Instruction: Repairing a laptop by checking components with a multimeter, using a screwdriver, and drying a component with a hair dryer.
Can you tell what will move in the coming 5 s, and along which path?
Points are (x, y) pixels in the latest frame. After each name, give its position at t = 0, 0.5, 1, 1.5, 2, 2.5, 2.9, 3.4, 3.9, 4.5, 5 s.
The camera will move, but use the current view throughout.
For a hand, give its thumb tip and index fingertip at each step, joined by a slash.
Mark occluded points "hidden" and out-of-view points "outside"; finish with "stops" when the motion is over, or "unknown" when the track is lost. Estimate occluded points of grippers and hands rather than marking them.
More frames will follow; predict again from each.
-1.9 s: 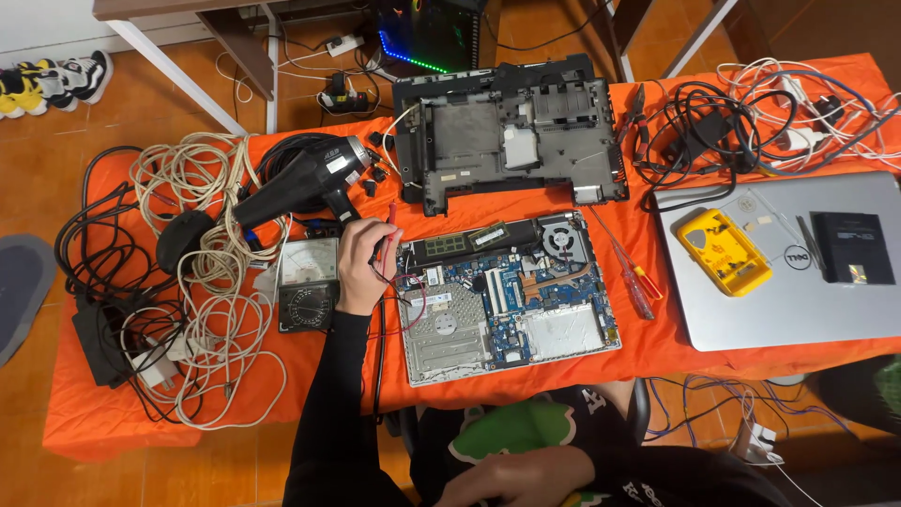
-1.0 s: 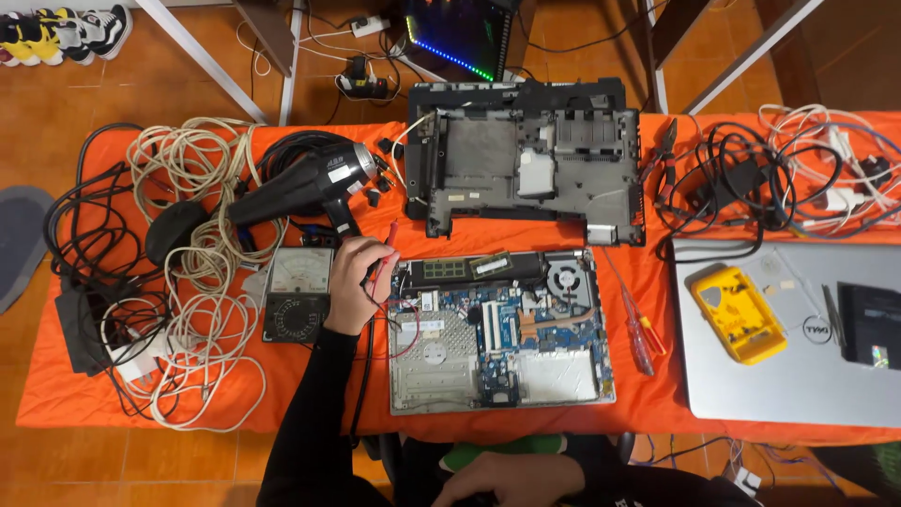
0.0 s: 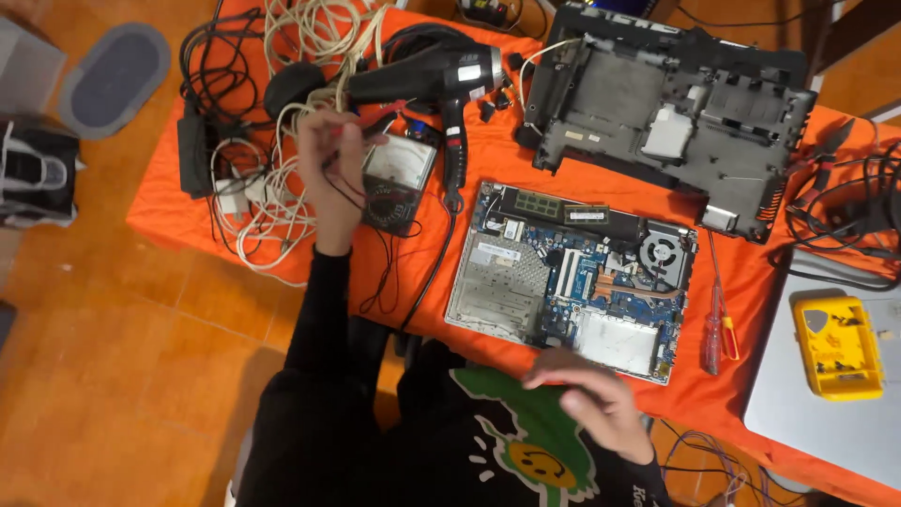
red and black multimeter probes: (360, 138) (267, 112) (262, 111) (285, 121) stops
left hand: (357, 128)/(349, 122) (243, 115)/(252, 110) (249, 146)/(229, 95) (587, 228)/(600, 194) (588, 234)/(603, 214) (586, 243)/(603, 220) stops
right hand: (555, 403)/(529, 387) (680, 345)/(668, 332) (723, 324)/(720, 309) (712, 227)/(717, 209) (657, 245)/(650, 228) (632, 242)/(639, 229) (632, 250)/(630, 230) (627, 250)/(632, 236) (630, 250)/(632, 233) (631, 249)/(634, 234) (635, 243)/(638, 231)

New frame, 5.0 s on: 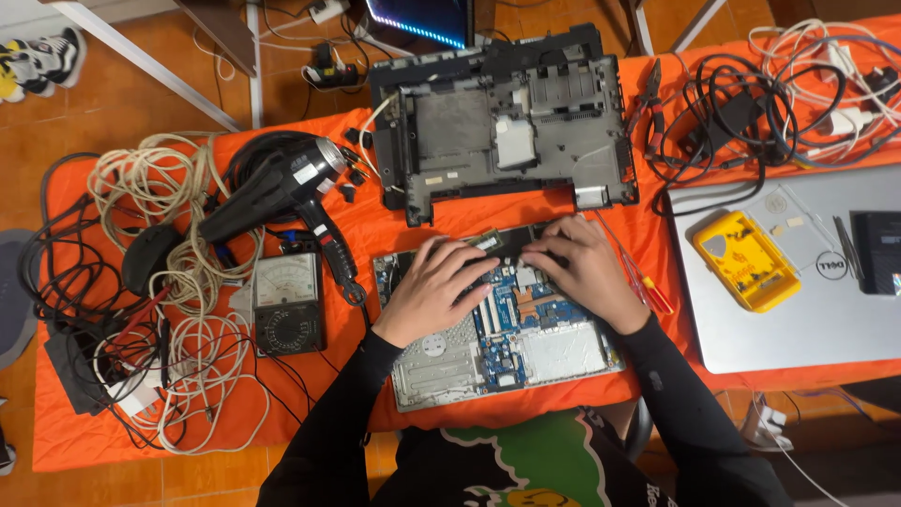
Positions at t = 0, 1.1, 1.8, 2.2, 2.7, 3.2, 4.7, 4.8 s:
red and yellow screwdriver: (643, 277) (643, 277) (643, 277) (643, 277) (643, 277) (639, 298) (329, 304) (323, 308)
left hand: (487, 291)/(494, 261) (495, 313)/(510, 266) outside unknown
right hand: (530, 265)/(528, 251) (635, 278)/(637, 260) (641, 327)/(656, 316) (644, 327)/(655, 314) (660, 317)/(665, 304) (662, 319)/(669, 313) (437, 272)/(445, 242) (420, 284)/(427, 258)

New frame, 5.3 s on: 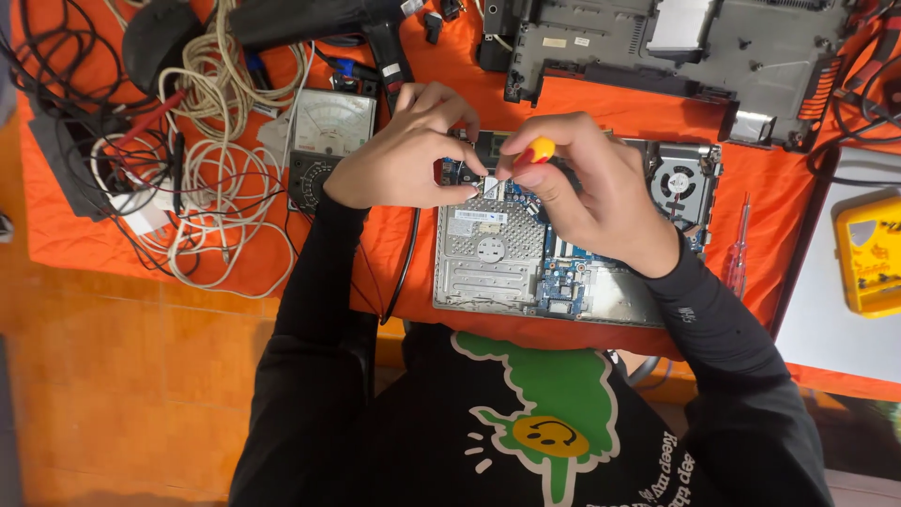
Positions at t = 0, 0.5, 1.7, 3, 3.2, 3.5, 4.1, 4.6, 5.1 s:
red and yellow screwdriver: (525, 159) (508, 167) hidden hidden (516, 181) (506, 175) (503, 172) (514, 173) (517, 173)
left hand: (470, 197)/(474, 180) (470, 192)/(472, 176) (466, 173)/(468, 155) (450, 163)/(460, 142) stops
right hand: (518, 171)/(520, 143) (496, 186)/(495, 153) (496, 200)/(459, 199) (485, 241)/(450, 217) (479, 271)/(456, 239) (483, 248)/(452, 226) (495, 241)/(443, 235) (501, 248)/(454, 245) (493, 263)/(459, 257)

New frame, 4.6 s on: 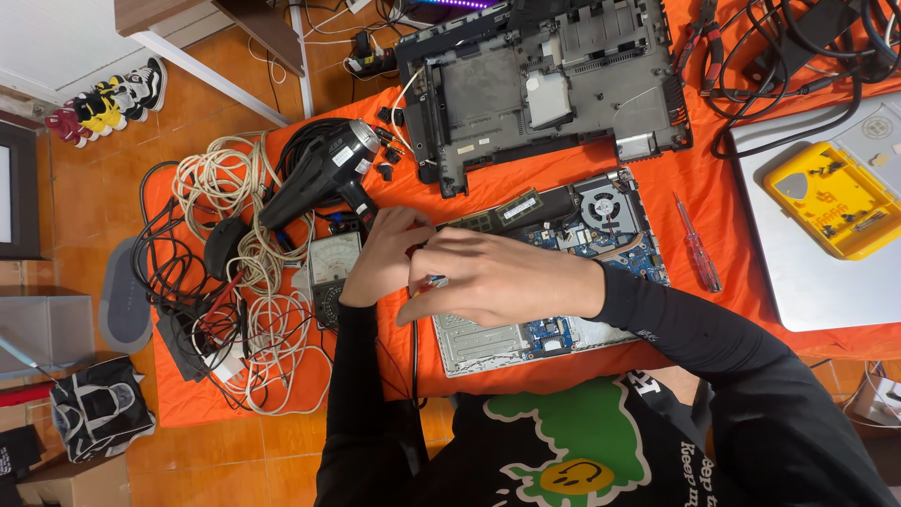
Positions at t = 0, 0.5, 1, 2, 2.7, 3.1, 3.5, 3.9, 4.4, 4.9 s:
right hand: (448, 309)/(403, 314) (444, 321)/(408, 322) (441, 320)/(401, 319) (451, 301)/(393, 304) (446, 303)/(403, 305) (443, 307)/(410, 308) (449, 300)/(403, 307) (436, 317)/(399, 310) (447, 301)/(389, 307) (433, 323)/(392, 312)

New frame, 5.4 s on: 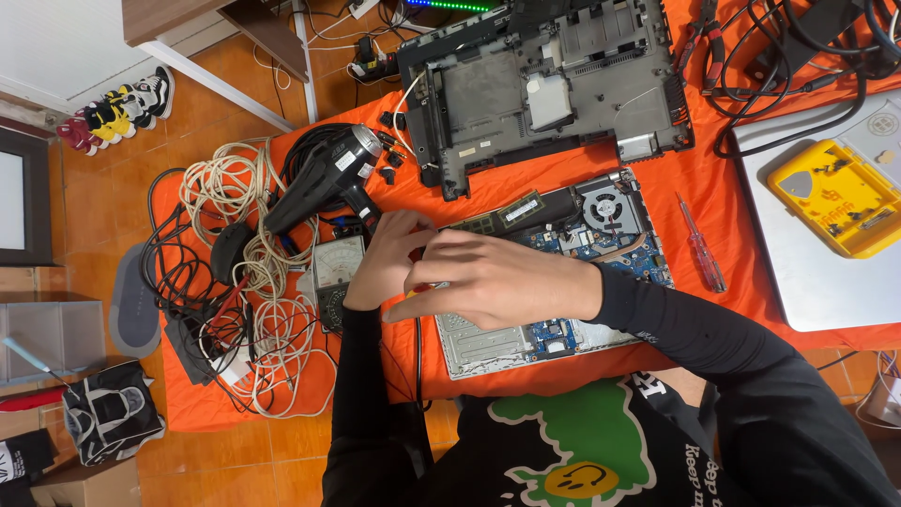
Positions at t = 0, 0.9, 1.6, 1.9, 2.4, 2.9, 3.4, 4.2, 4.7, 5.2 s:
red and yellow screwdriver: hidden hidden (414, 286) (409, 284) (413, 268) hidden hidden (440, 278) (438, 281) (442, 268)
left hand: (433, 272)/(436, 242) (442, 255)/(438, 239) (452, 265)/(445, 252) (457, 259)/(448, 248) (459, 263)/(449, 241) (459, 255)/(452, 241) (458, 253)/(451, 238) (459, 252)/(452, 239) (460, 250)/(452, 236) (465, 253)/(457, 230)
right hand: (446, 307)/(391, 313) (435, 302)/(402, 293) (444, 315)/(412, 307) (451, 294)/(412, 289) (455, 302)/(419, 297) (463, 286)/(422, 283) (452, 308)/(414, 288) (454, 292)/(412, 279) (452, 303)/(414, 280) (450, 282)/(410, 262)

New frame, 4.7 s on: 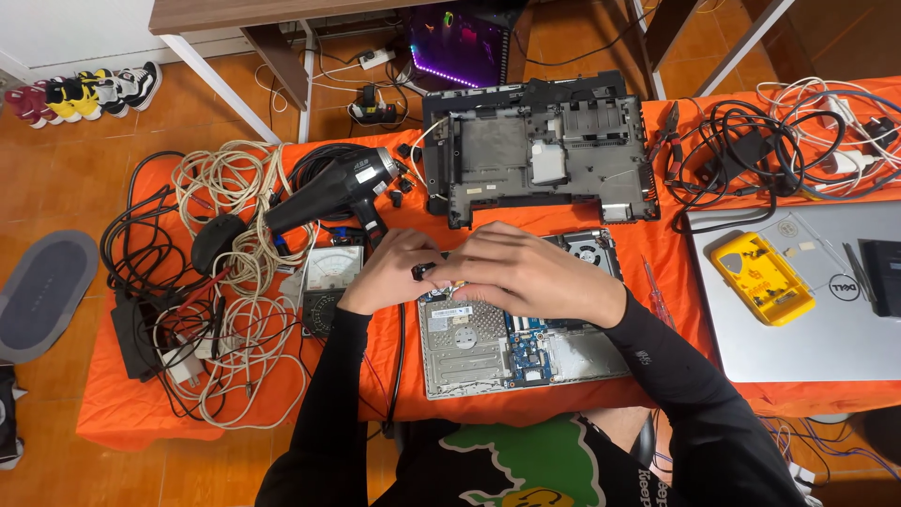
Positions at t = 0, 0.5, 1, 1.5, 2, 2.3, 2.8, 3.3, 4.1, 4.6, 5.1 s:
red and yellow screwdriver: (455, 284) (459, 275) (456, 278) (453, 280) hidden hidden hidden hidden (459, 261) (462, 262) (539, 249)
right hand: (462, 306)/(434, 280) (462, 288)/(433, 265) (461, 291)/(429, 271) (465, 290)/(432, 272) (454, 294)/(426, 273) (456, 297)/(429, 279) (455, 304)/(430, 282) (451, 302)/(427, 278) (459, 268)/(448, 238) (464, 262)/(456, 239) (558, 244)/(567, 227)

